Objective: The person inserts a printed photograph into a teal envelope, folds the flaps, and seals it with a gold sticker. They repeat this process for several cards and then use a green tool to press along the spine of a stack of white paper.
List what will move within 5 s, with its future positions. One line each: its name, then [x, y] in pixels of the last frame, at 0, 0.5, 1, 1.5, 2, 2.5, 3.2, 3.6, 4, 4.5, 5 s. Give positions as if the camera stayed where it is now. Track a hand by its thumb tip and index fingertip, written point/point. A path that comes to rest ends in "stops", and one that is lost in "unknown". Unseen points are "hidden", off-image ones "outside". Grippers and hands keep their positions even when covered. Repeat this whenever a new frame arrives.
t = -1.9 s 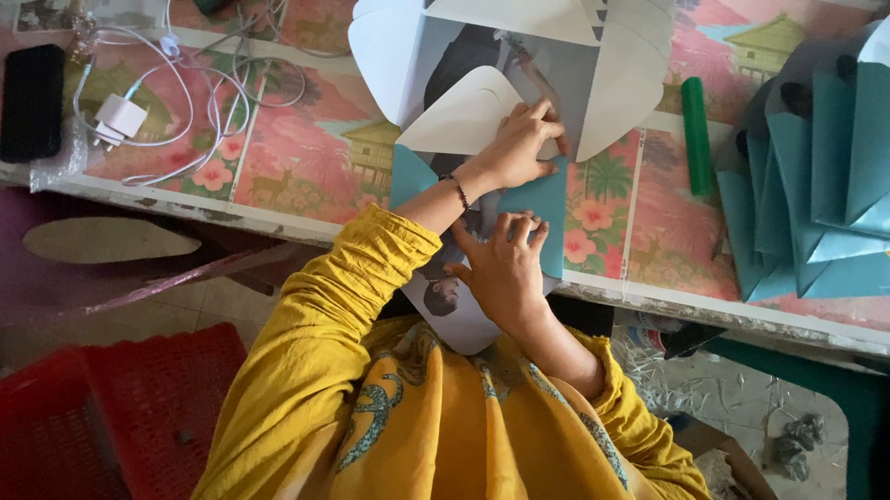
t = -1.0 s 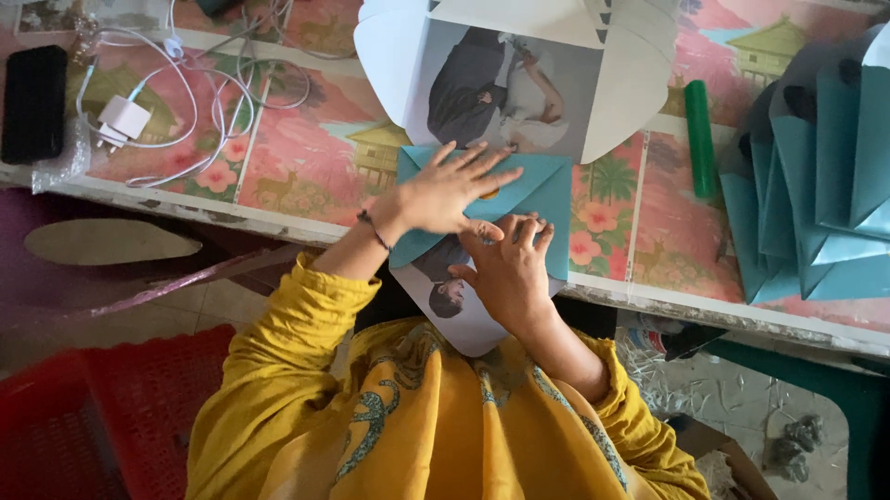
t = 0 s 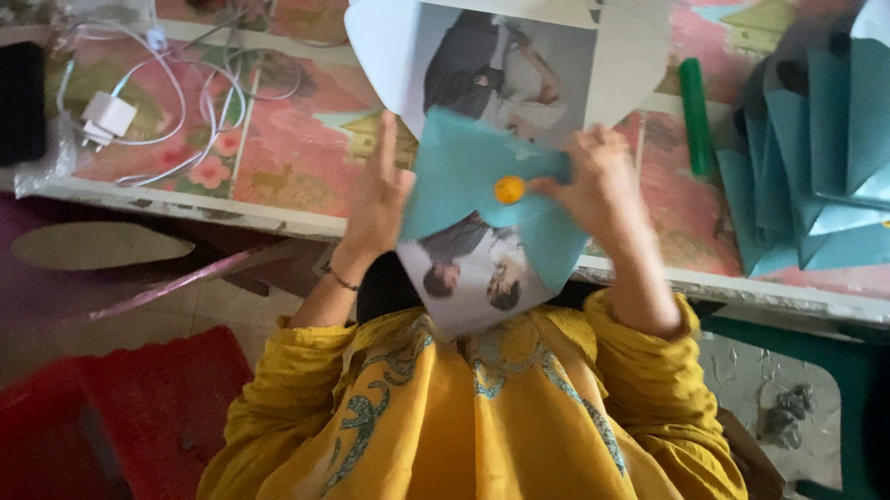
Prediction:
teal photo-lined envelope: [494, 208] [866, 98] [821, 116] stops
teal photo-lined envelope: [503, 72] [501, 75] [492, 177] [490, 187] [486, 188] [486, 194] stops
left hand: [412, 170]/[388, 114] [463, 178]/[491, 156] [433, 148]/[436, 109] [419, 138]/[404, 118] [421, 140]/[408, 123] [417, 141]/[411, 128] [410, 175]/[398, 139] [453, 206]/[437, 159] [455, 205]/[435, 159] [444, 204]/[434, 160] [485, 153]/[488, 126]
right hand: [529, 189]/[565, 155] [878, 190]/[876, 195] [598, 156]/[598, 141] [576, 146]/[584, 128] [571, 143]/[580, 126] [573, 147]/[581, 135] [579, 192]/[594, 173] [511, 213]/[531, 181] [511, 214]/[531, 180] [454, 253]/[456, 189] [453, 250]/[456, 189]

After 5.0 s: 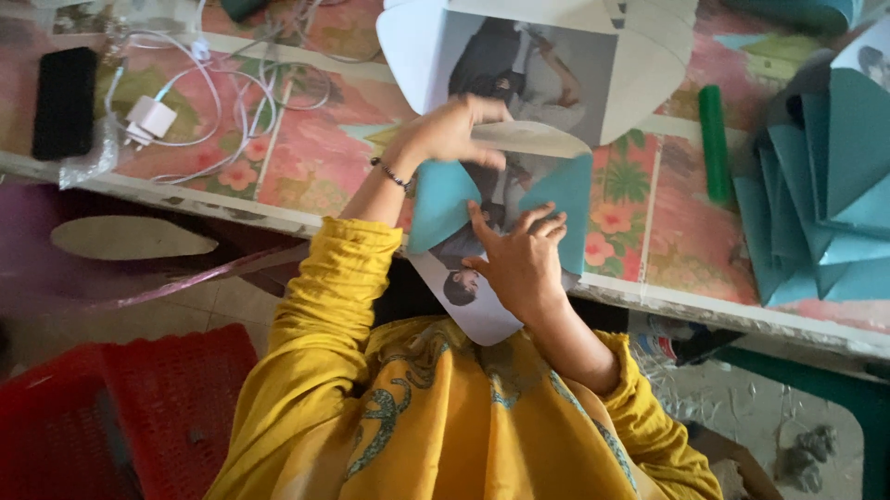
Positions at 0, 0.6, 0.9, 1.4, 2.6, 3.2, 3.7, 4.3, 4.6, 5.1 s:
teal photo-lined envelope: [501, 211] [482, 209] [473, 212] [797, 104] [797, 159] stops
teal photo-lined envelope: [528, 72] [528, 72] [528, 72] [528, 72] [505, 224] [501, 227] [504, 223] [503, 228] stops
left hand: [503, 168]/[508, 142] [511, 213]/[519, 162] [476, 204]/[453, 146] [442, 188]/[457, 146] [434, 173]/[428, 153] [430, 176]/[431, 165] [392, 202]/[385, 177] [471, 241]/[454, 189] stops
right hand: [466, 261]/[473, 202] [522, 186]/[545, 147] [528, 197]/[563, 150] [862, 178]/[858, 173] [590, 188]/[601, 174] [593, 189]/[600, 180] [624, 222]/[646, 218] [526, 236]/[549, 204] [524, 237]/[549, 205] [470, 273]/[477, 212]

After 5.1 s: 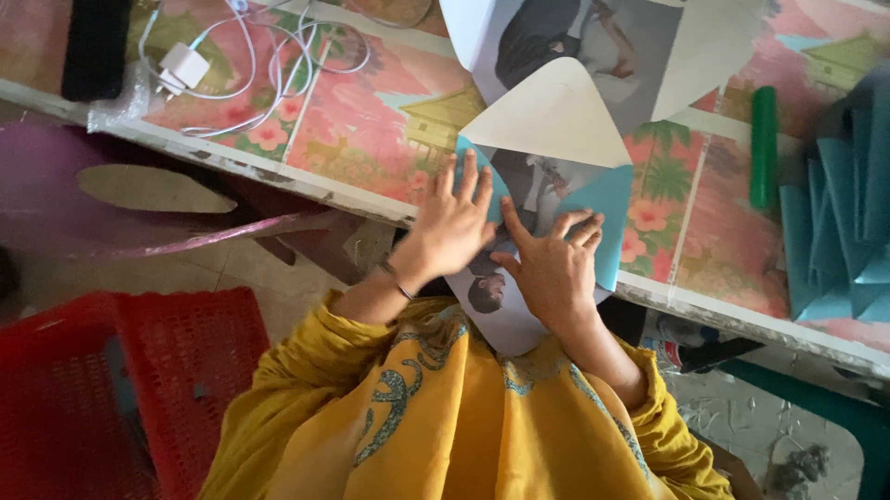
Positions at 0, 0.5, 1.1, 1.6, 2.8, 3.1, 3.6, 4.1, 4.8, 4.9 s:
teal photo-lined envelope: [534, 215] [532, 219] [532, 221] [530, 219] [782, 91] outside outside stops
teal photo-lined envelope: [581, 39] [581, 39] [581, 39] [581, 39] [581, 39] [581, 39] [578, 42] [559, 177] [533, 216] [533, 217]
left hand: [491, 227]/[487, 172] [549, 154]/[547, 133] [542, 216]/[572, 177] [501, 200]/[488, 137] [456, 161]/[452, 119] [480, 176]/[472, 132] [519, 155]/[544, 133] [516, 282]/[514, 262] [473, 176]/[454, 136] [475, 174]/[454, 137]
right hand: [495, 258]/[509, 196] [492, 255]/[508, 196] [567, 211]/[571, 197] [546, 206]/[588, 163] [821, 190]/[840, 211] outside [875, 258]/[854, 283] [685, 216]/[689, 210] [606, 194]/[632, 168] [607, 195]/[632, 170]

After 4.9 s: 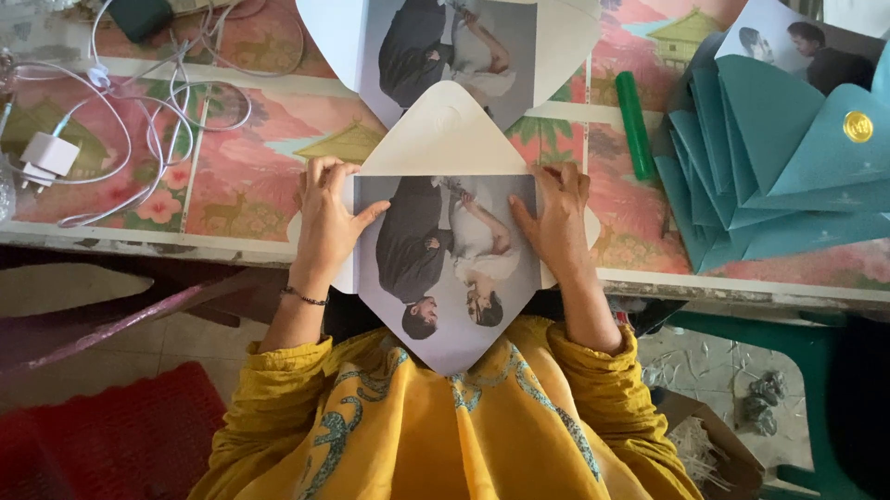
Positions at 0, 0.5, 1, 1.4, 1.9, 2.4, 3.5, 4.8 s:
left hand: [386, 205]/[357, 174] [389, 205]/[358, 178] [375, 204]/[360, 179] [337, 231]/[298, 186] [441, 257]/[399, 196] [422, 252]/[400, 199] [418, 251]/[403, 197] [452, 194]/[452, 163]
right hand: [514, 199]/[530, 171] [512, 202]/[527, 177] [514, 198]/[529, 178] [563, 221]/[589, 193] [489, 246]/[512, 193] [470, 247]/[493, 207] [483, 238]/[496, 205] [431, 284]/[426, 222]

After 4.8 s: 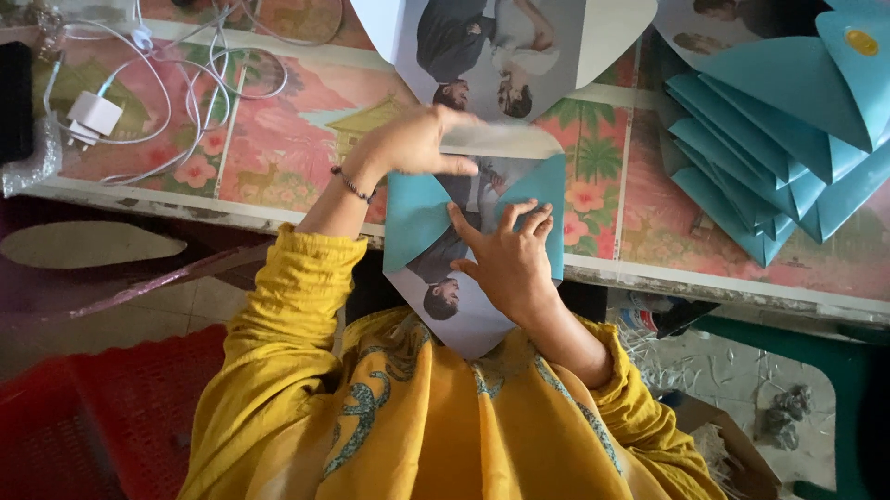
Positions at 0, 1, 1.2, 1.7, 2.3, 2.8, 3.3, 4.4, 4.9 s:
teal photo-lined envelope: [476, 222] [473, 219] [474, 220] [474, 219] [473, 235] [847, 45] [784, 57] stops
teal photo-lined envelope: [489, 35] [489, 35] [489, 35] [489, 35] [489, 35] [489, 35] [488, 27] [482, 208] [482, 206]
left hand: [483, 172]/[485, 141] [458, 212]/[505, 185] [467, 221]/[505, 185] [483, 243]/[468, 166] [418, 196]/[401, 133] [419, 190]/[403, 140] [466, 145]/[466, 128] [406, 173]/[390, 134] [404, 174]/[392, 135]
right hand: [454, 265]/[454, 201] [531, 221]/[539, 190] [536, 198]/[537, 190] [481, 204]/[516, 154] [524, 222]/[545, 190] [875, 135]/outside outside [559, 168]/[575, 139] [559, 168]/[572, 148]

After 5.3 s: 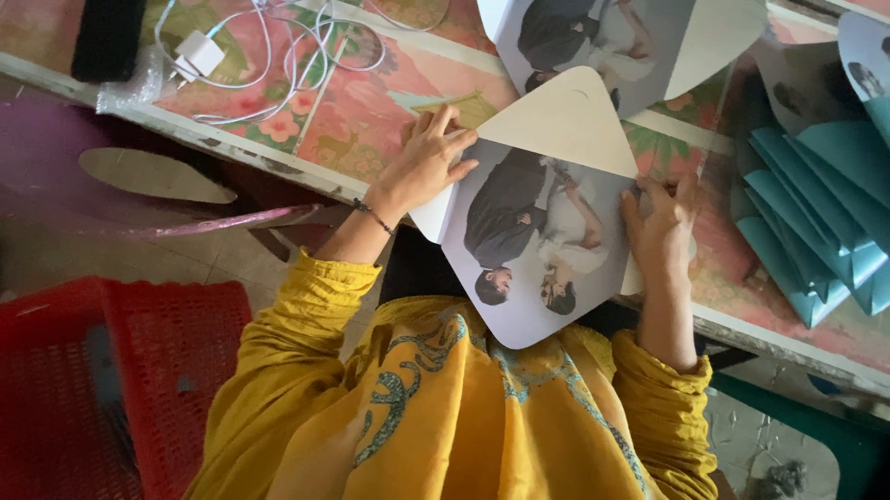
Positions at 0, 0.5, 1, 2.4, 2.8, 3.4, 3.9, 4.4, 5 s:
teal photo-lined envelope: [540, 218] [548, 208] [547, 219] [545, 219] [544, 220] [549, 218] [548, 217] [542, 215] [574, 230]
left hand: [471, 163]/[476, 140] [433, 176]/[417, 124] [516, 227]/[504, 172] [508, 222]/[503, 166] [504, 158]/[498, 121] [541, 205]/[586, 175] [538, 234]/[577, 194] [530, 234]/[525, 160] [483, 170]/[492, 125]
right hand: [628, 194]/[640, 181] [685, 229]/[727, 209] [564, 233]/[596, 205] [508, 257]/[529, 197] [507, 254]/[522, 201] [509, 256]/[525, 206] [558, 239]/[556, 220] [562, 201]/[609, 165] [658, 225]/[685, 198]

